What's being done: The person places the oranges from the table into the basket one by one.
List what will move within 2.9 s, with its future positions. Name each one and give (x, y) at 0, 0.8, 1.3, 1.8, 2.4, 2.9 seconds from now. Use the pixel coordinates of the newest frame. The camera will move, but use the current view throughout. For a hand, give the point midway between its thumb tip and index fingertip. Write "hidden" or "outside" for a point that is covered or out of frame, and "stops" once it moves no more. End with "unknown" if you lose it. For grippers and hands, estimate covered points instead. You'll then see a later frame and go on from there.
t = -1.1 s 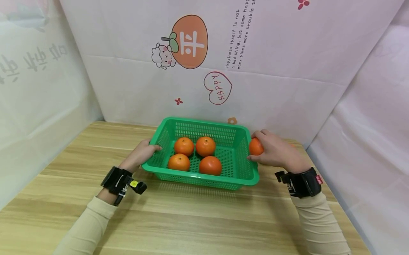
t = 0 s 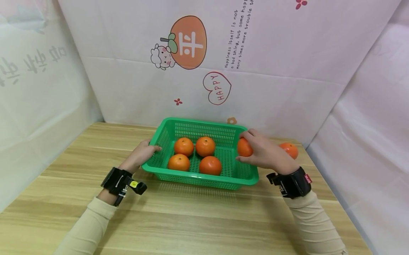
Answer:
orange: (246, 147) (239, 151) (235, 155) (227, 163) (227, 164) (229, 166)
right hand: (243, 150) (235, 154) (230, 158) (223, 166) (225, 167) (228, 169)

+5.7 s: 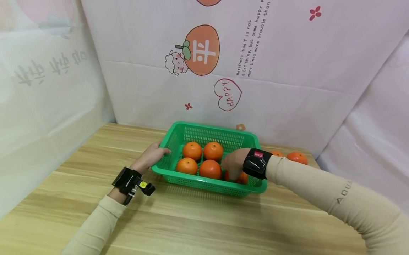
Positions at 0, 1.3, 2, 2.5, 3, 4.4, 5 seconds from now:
right hand: (234, 172) (251, 158) (279, 131) (293, 140) (296, 151) (292, 161) (290, 162)

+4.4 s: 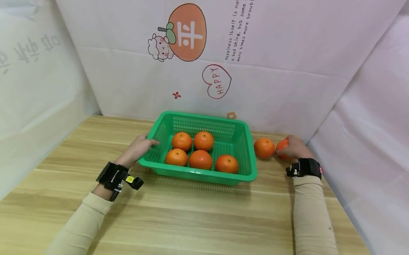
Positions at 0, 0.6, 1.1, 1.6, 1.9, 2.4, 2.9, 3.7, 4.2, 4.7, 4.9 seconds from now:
orange: (286, 149) (287, 148) (286, 149) (287, 149) (290, 145) (294, 138) (295, 129) (294, 126) (290, 124) (284, 123) (282, 123)
right hand: (284, 148) (282, 150) (282, 150) (283, 150) (286, 146) (290, 138) (290, 128) (289, 125) (285, 124) (280, 123) (277, 123)

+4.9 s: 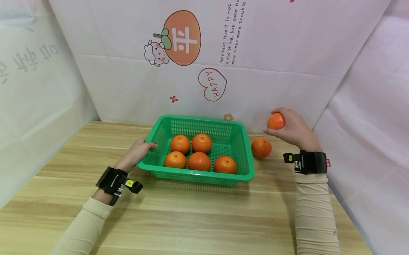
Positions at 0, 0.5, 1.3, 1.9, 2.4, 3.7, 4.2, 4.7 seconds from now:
orange: (277, 122) (273, 122) (263, 125) (251, 128) (248, 129) (236, 134) (234, 134) (230, 135)
right hand: (273, 122) (269, 123) (260, 126) (247, 130) (244, 131) (232, 137) (230, 138) (225, 138)

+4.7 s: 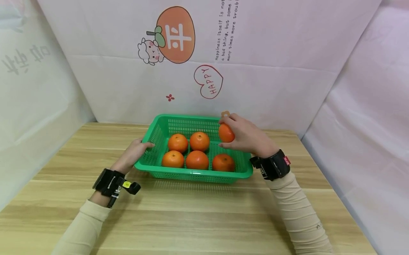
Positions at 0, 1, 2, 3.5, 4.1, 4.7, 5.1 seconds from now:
orange: (228, 132) (220, 133) (210, 128) (215, 145) (216, 146) stops
right hand: (223, 136) (216, 137) (210, 133) (213, 150) (216, 152) stops

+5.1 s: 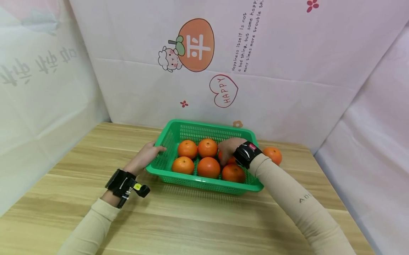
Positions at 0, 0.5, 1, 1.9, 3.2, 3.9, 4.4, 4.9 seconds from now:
right hand: (229, 161) (223, 159) (223, 152) (254, 137) (255, 141) (267, 141) (269, 156) (270, 158)

